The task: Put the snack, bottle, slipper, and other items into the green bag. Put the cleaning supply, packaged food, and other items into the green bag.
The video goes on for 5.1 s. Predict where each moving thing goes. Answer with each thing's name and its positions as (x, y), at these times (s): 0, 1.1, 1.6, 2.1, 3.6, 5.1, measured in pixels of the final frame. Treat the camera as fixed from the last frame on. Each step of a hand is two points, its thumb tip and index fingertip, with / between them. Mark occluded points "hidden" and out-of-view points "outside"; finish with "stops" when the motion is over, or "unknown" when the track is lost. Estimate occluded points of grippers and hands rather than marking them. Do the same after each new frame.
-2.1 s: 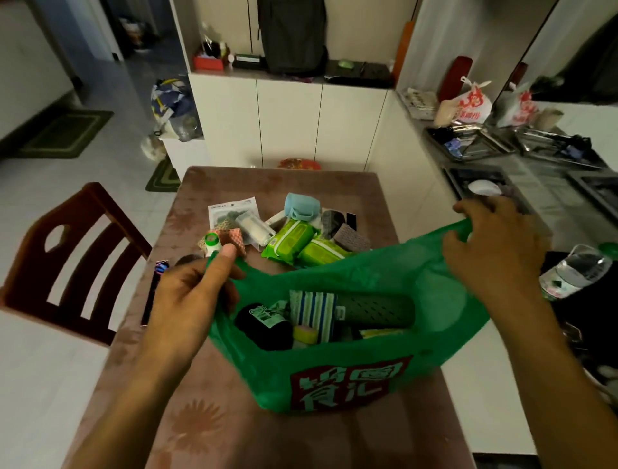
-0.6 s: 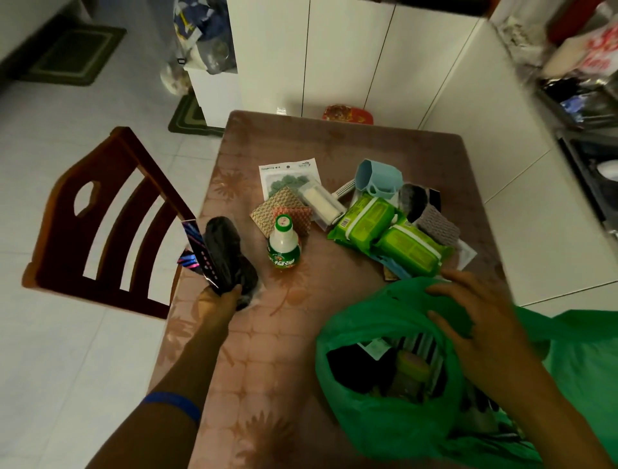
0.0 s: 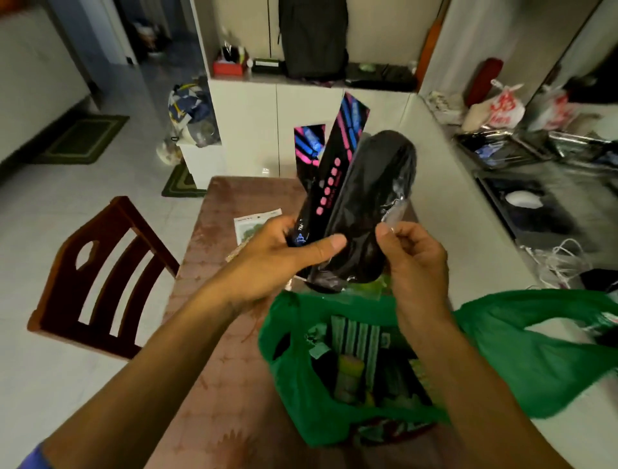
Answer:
green shopping bag: (386, 367) (386, 367) (386, 367) (386, 367) (384, 363) (385, 386)
bunch of black insole packs: (352, 198) (416, 335) (377, 377) (369, 369) (408, 368) (388, 315)
small white and green bottle: (248, 271) (248, 271) (248, 271) (253, 280) (317, 390) hidden
green wet wipes pack: (359, 273) (359, 273) (359, 273) (359, 273) (359, 273) (386, 236)
left hand: (340, 245)/(344, 231) (340, 321)/(350, 314) (225, 303)/(222, 293) (258, 265)/(254, 264) (296, 315)/(303, 315) (335, 259)/(310, 244)
right hand: (379, 231)/(381, 240) (436, 330)/(433, 325) (368, 334)/(354, 325) (391, 339)/(379, 325) (334, 411)/(327, 357) (396, 219)/(378, 213)

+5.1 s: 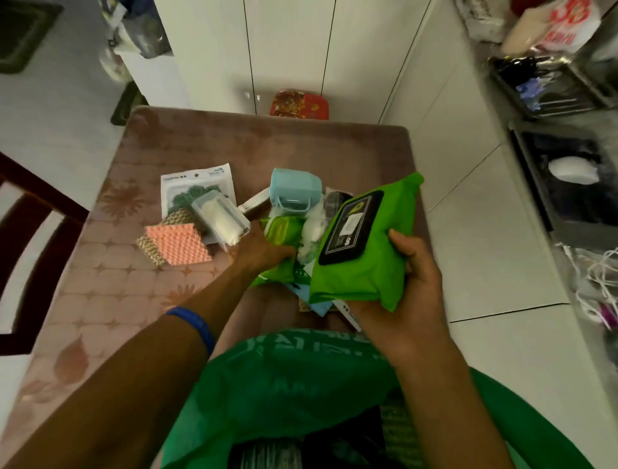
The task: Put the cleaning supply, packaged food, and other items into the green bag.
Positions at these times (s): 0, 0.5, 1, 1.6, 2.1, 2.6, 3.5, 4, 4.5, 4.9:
green shopping bag: (338, 401) (338, 401) outside (325, 451) outside (321, 395) (321, 395) (357, 445) (327, 428) (319, 418)
green wet wipes pack: (365, 244) outside outside outside stops
green wet wipes pack: (280, 247) (278, 302) outside (404, 431) (407, 418) stops
light blue mug: (295, 191) (295, 191) (295, 191) (295, 191) (295, 191) (285, 207) (299, 207) (376, 275) (249, 432) (237, 415)
right hand: (380, 237)/(352, 212) outside/(289, 465) outside outside/(539, 419) outside (289, 201)/(293, 199) (332, 243)/(335, 208) (433, 313)/(408, 264) (253, 465)/(275, 409) (340, 264)/(343, 263)

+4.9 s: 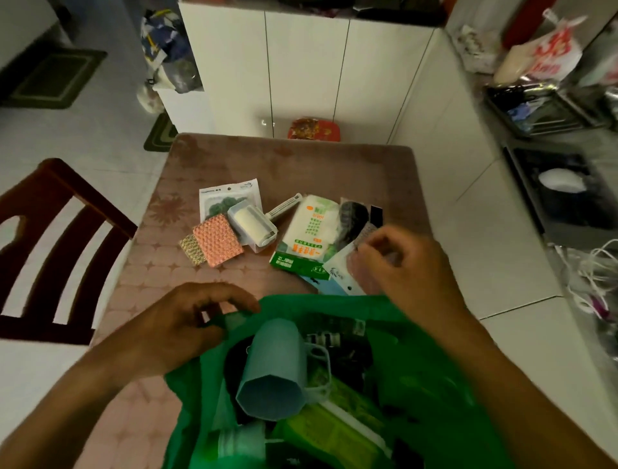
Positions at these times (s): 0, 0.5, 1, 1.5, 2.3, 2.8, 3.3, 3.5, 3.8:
green shopping bag: (338, 387) (346, 388) (343, 399) (358, 384) (348, 396) (347, 379) (343, 361) (333, 357) (341, 362)
grey scouring sponge: (373, 245) (370, 243) (340, 355) (360, 355) stops
packet with round pink pad: (355, 269) (355, 269) (355, 269) (363, 280) (436, 225) (330, 427) (337, 386) stops
single black insole pack: (357, 220) (357, 220) (357, 220) (357, 220) (357, 220) (357, 220) (360, 229) (363, 228) (372, 209)
left hand: (221, 330)/(258, 308) (251, 338)/(264, 322) (295, 340)/(313, 298) (286, 355)/(314, 299) (280, 338)/(298, 280) (288, 301)/(295, 318) (293, 302)/(314, 298) (294, 309)/(314, 295) (291, 302)/(304, 310)
right hand: (356, 242)/(358, 242) (372, 252)/(375, 237) (359, 375)/(351, 353) (366, 251)/(369, 248) (479, 217)/(484, 189) (339, 384)/(327, 330) (348, 243)/(372, 231) (341, 249)/(380, 240) (371, 226)/(372, 224)

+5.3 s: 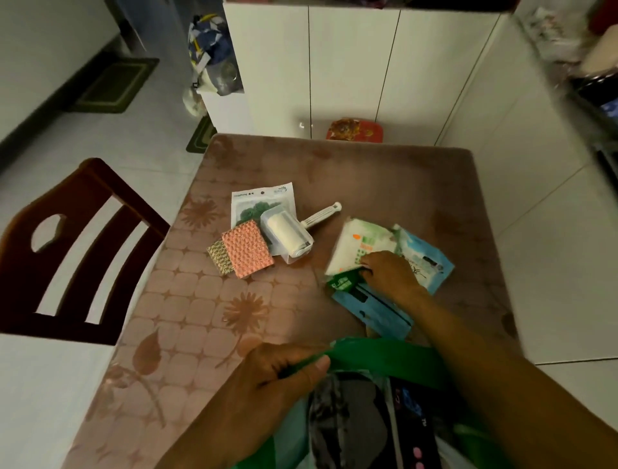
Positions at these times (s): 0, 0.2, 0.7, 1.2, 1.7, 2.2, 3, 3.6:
green shopping bag: (372, 406) (391, 446) outside outside outside (387, 462) outside outside
white and green disposable glove pack: (359, 251) (395, 241) outside outside outside outside stops
blue disposable glove pack: (398, 285) (398, 285) (398, 285) (398, 285) (398, 285) (398, 277) (473, 255) (413, 455)
left hand: (329, 356)/(346, 359) (331, 347)/(332, 367) (326, 341)/(346, 354) outside/(417, 449) outside/(430, 450) (328, 378)/(353, 349) (287, 399)/(324, 337) (243, 420)/(307, 372)
right hand: (362, 265)/(364, 265) (407, 241)/(403, 238) outside outside outside (379, 294)/(393, 259) (508, 390)/(552, 339) outside/(565, 447)

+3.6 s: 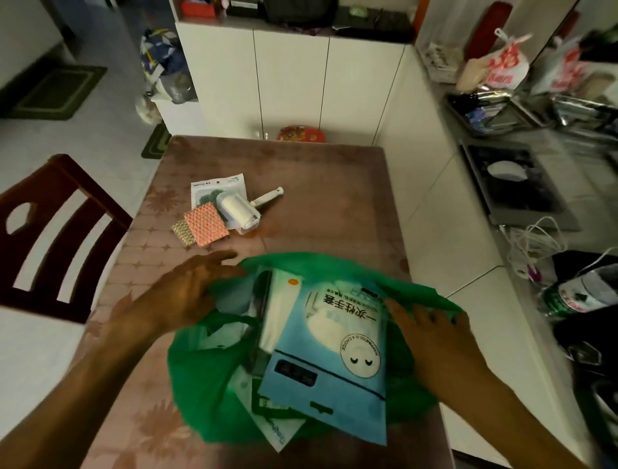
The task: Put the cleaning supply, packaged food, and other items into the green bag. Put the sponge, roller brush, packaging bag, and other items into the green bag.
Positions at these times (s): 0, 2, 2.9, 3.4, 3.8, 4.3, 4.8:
green shopping bag: (309, 353) (312, 333) (318, 339) (315, 325) (311, 297) (296, 285) (272, 288)
gold scouring sponge: hidden (309, 277) (322, 246) (304, 288) (288, 267) stops
pair of pink and beige sponges: (201, 224) (201, 224) (201, 224) (201, 224) (201, 224) (207, 223) (241, 190)
right hand: (400, 353)/(389, 291) (314, 270)/(312, 269) (323, 249)/(330, 233) (310, 306)/(307, 292) (262, 225)/(258, 227) (279, 231)/(276, 230) (273, 200)/(284, 174)

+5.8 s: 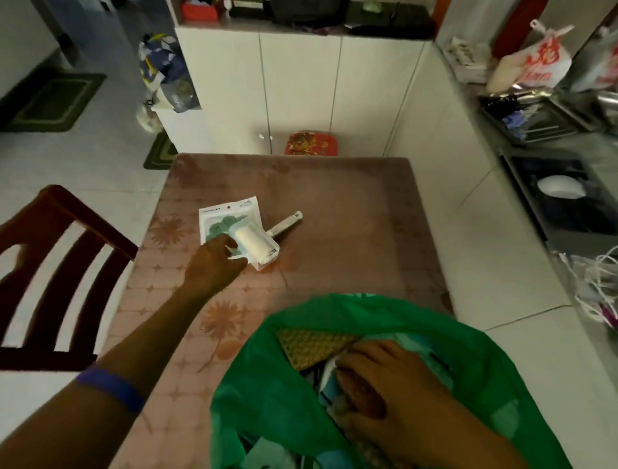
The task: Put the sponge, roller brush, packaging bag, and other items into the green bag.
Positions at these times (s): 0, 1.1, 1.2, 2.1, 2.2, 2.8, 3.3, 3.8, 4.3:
green shopping bag: (367, 392) (367, 392) (367, 392) (354, 376) (350, 382) (350, 368) (369, 368) (398, 394) (378, 384)
pair of pink and beige sponges: (359, 396) outside stops
white lint roller: (255, 242) (358, 346) (377, 334) (293, 405) (306, 402) stops
white packet with green flower pad: (228, 226) (228, 226) (228, 226) (228, 226) (228, 226) (228, 226) (228, 226) (234, 235) (226, 274)
left hand: (246, 260)/(236, 249) (380, 446)/(406, 313) (420, 460)/(408, 320) (187, 445)/(227, 440) (200, 443)/(240, 441) (214, 445)/outside (208, 293)/(204, 289) (221, 264)/(217, 263) (188, 290)/(207, 257)
right hand: (336, 412)/(327, 349) (420, 347)/(402, 295) (427, 366)/(409, 338) outside/(396, 376) outside/(453, 394) (616, 337)/outside (389, 290)/(395, 261) (377, 280)/(379, 263) (450, 293)/(454, 270)

